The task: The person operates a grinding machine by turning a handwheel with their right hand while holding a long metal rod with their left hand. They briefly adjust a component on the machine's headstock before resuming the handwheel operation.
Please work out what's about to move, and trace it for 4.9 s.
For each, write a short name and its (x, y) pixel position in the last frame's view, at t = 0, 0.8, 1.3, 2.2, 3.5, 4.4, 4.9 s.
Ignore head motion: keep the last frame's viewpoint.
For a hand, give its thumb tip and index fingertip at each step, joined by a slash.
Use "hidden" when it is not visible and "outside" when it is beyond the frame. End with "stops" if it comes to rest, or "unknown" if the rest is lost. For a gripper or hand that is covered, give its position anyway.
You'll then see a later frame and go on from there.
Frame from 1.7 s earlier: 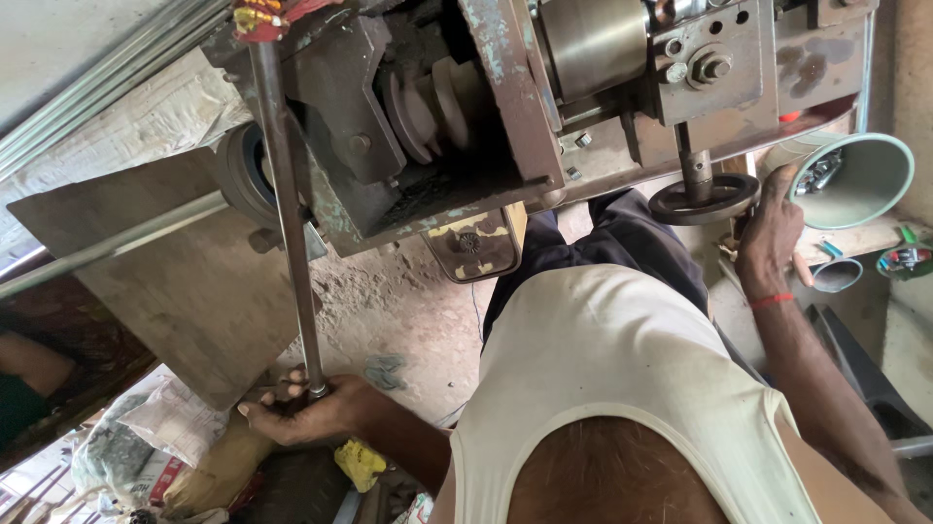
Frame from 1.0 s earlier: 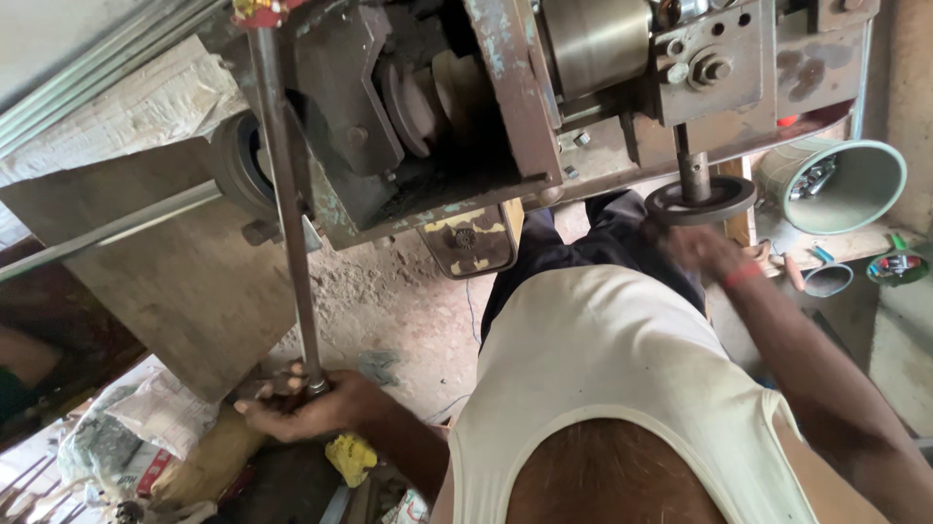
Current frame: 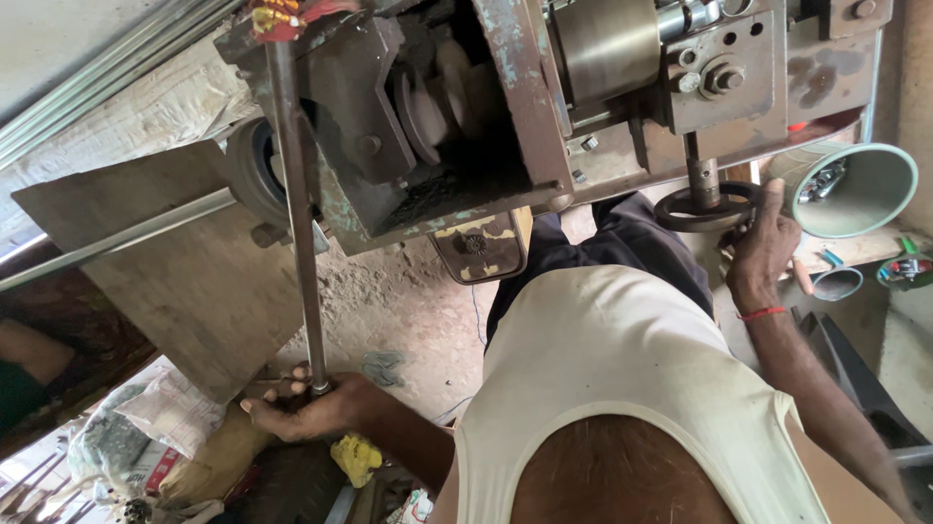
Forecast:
left hand: (291, 378)/(265, 396) (290, 377)/(253, 399) (287, 371)/(248, 394) (254, 423)/(264, 394) (251, 423)/(266, 399) (283, 431)/(245, 401) (276, 401)/(238, 404)
right hand: (784, 187)/(736, 200) (739, 205)/(723, 232) (723, 249)/(697, 259) (668, 244)/(672, 234) (661, 242)/(664, 232) (698, 246)/(686, 251) (755, 198)/(719, 218)

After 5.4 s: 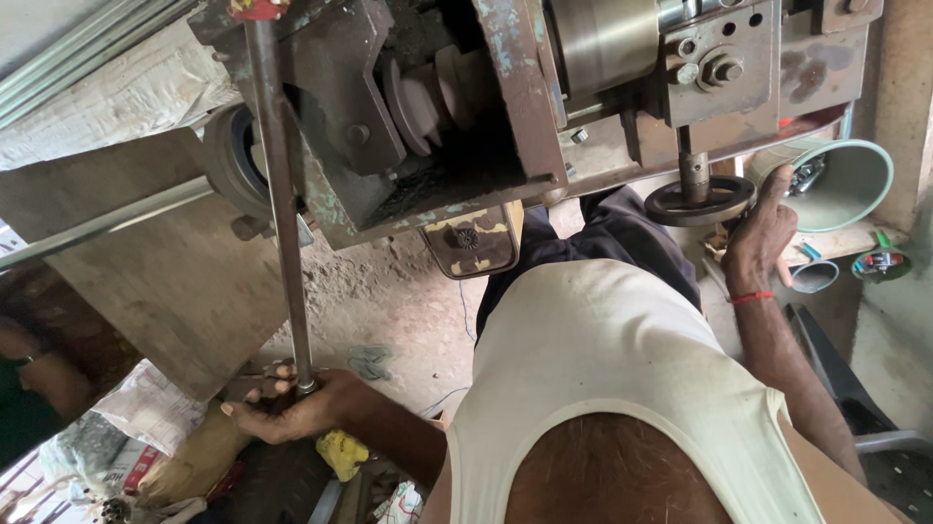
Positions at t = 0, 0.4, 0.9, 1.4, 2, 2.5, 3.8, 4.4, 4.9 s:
left hand: (243, 424)/(222, 396) (264, 403)/(229, 395) (262, 388)/(216, 400) (275, 368)/(235, 399) (242, 423)/(233, 394) (231, 418)/(246, 393) (214, 411)/(243, 395) (228, 408)/(256, 396) (231, 410)/(258, 392)
right hand: (792, 173)/(737, 205) (681, 216)/(678, 234) (663, 244)/(652, 245) (685, 250)/(670, 242) (769, 184)/(723, 194) (788, 173)/(740, 215) (661, 245)/(654, 254) (776, 184)/(734, 192) (794, 176)/(742, 213)

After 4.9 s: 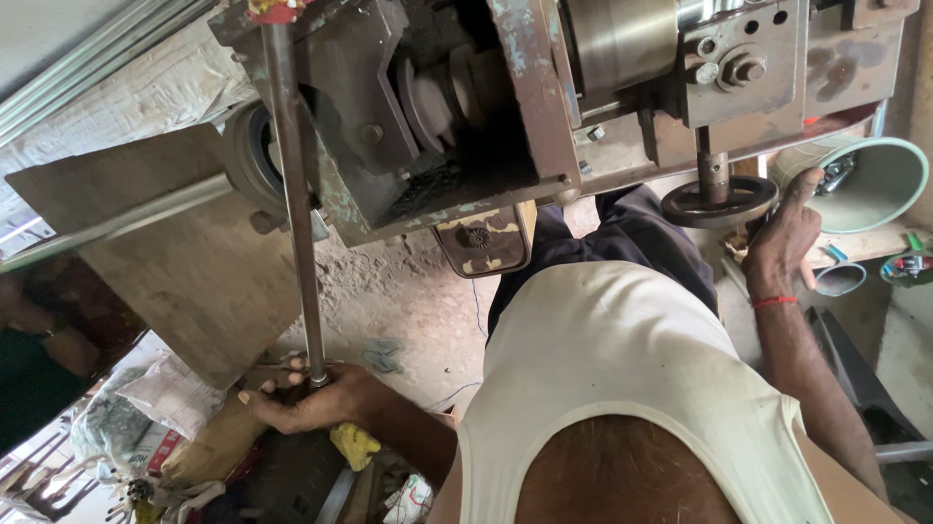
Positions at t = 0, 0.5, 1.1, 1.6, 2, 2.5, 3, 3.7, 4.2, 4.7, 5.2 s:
left hand: (245, 404)/(271, 386) (251, 407)/(255, 387) (262, 404)/(273, 383) (235, 404)/(263, 390) (241, 407)/(266, 384) (242, 406)/(263, 385) (240, 402)/(264, 387) (241, 404)/(262, 387) (269, 406)/(249, 391) (252, 415)/(244, 385) (253, 416)/(265, 384)
right hand: (819, 177)/(763, 214) (656, 221)/(667, 212) (711, 213)/(706, 201) (717, 202)/(714, 193) (801, 182)/(743, 197) (814, 176)/(754, 197) (675, 222)/(672, 209) (679, 221)/(677, 212) (680, 220)/(676, 231) (819, 172)/(761, 199) (692, 221)/(689, 243)

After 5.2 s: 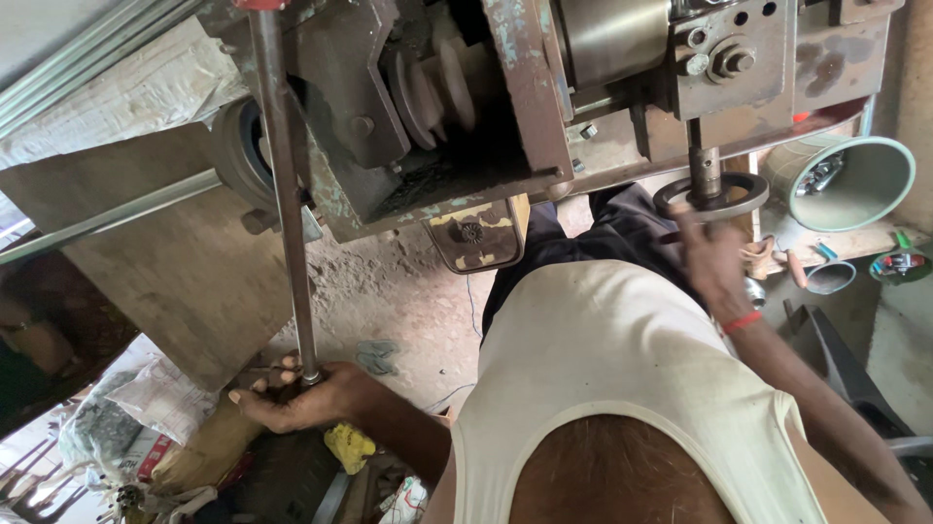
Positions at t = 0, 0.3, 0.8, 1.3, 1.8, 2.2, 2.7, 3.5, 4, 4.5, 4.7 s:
left hand: (246, 415)/(258, 382) (231, 409)/(254, 392) (262, 392)/(248, 399) (226, 406)/(255, 388) (240, 412)/(251, 382) (244, 410)/(256, 385) (230, 405)/(251, 387) (230, 403)/(256, 389) (229, 404)/(257, 387) (233, 407)/(262, 389) (243, 420)/(253, 379)
right hand: (685, 215)/(682, 238) (744, 206)/(734, 211) (687, 210)/(684, 196) (662, 215)/(662, 209) (801, 168)/(748, 209) (798, 161)/(759, 216) (739, 204)/(734, 200) (735, 223)/(725, 207) (783, 174)/(736, 200) (804, 163)/(753, 200) (775, 171)/(744, 218)

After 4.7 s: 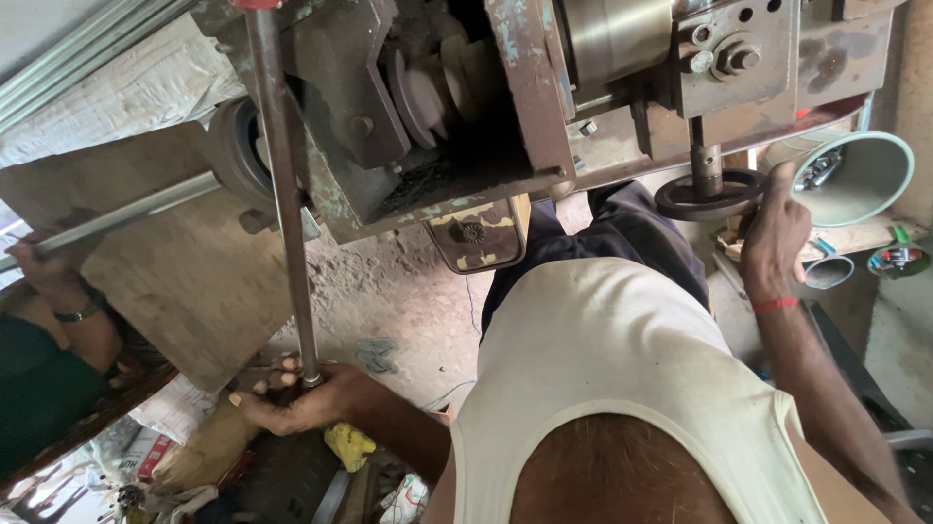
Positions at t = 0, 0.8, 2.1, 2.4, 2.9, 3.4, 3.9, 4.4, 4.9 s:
left hand: (242, 420)/(252, 379) (295, 358)/(248, 396) (242, 418)/(263, 381) (238, 416)/(263, 387) (239, 410)/(248, 387) (282, 374)/(241, 403) (228, 411)/(254, 393) (232, 406)/(263, 385) (235, 406)/(260, 386)
right hand: (777, 169)/(745, 216) (703, 213)/(689, 203) (809, 166)/(759, 202) (789, 164)/(747, 207) (736, 218)/(727, 216) (691, 212)/(691, 205) (663, 226)/(664, 214) (808, 167)/(748, 194) (789, 169)/(745, 213)

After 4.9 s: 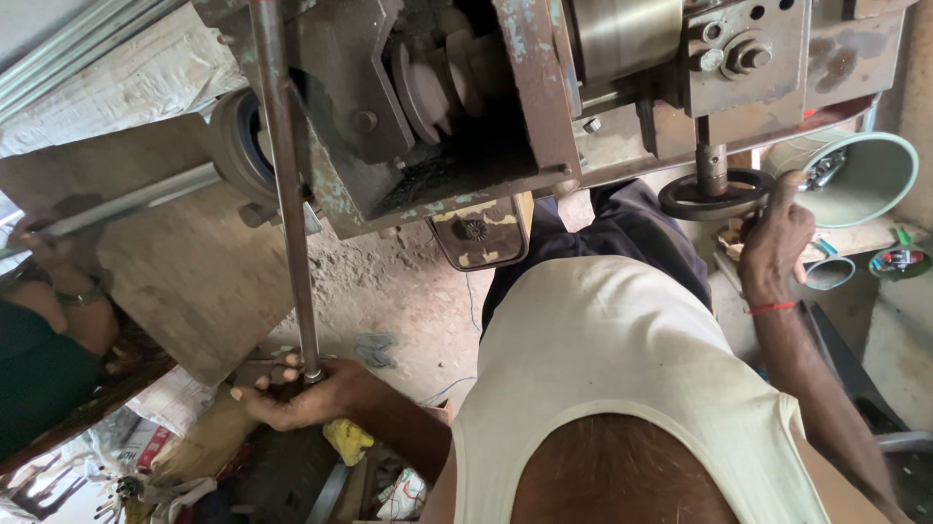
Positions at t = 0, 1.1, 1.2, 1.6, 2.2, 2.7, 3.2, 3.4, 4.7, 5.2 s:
left hand: (235, 404)/(261, 384) (225, 398)/(254, 385) (240, 408)/(250, 379) (249, 410)/(246, 378) (243, 410)/(255, 376) (284, 356)/(243, 383) (296, 362)/(252, 397) (235, 402)/(255, 377) (280, 366)/(237, 390) (287, 355)/(246, 391)
right hand: (796, 174)/(750, 217) (659, 233)/(665, 247) (712, 242)/(696, 246) (733, 198)/(710, 208) (820, 169)/(763, 197) (672, 220)/(671, 216) (693, 213)/(697, 203) (677, 224)/(672, 215) (814, 155)/(772, 208) (738, 192)/(725, 200)

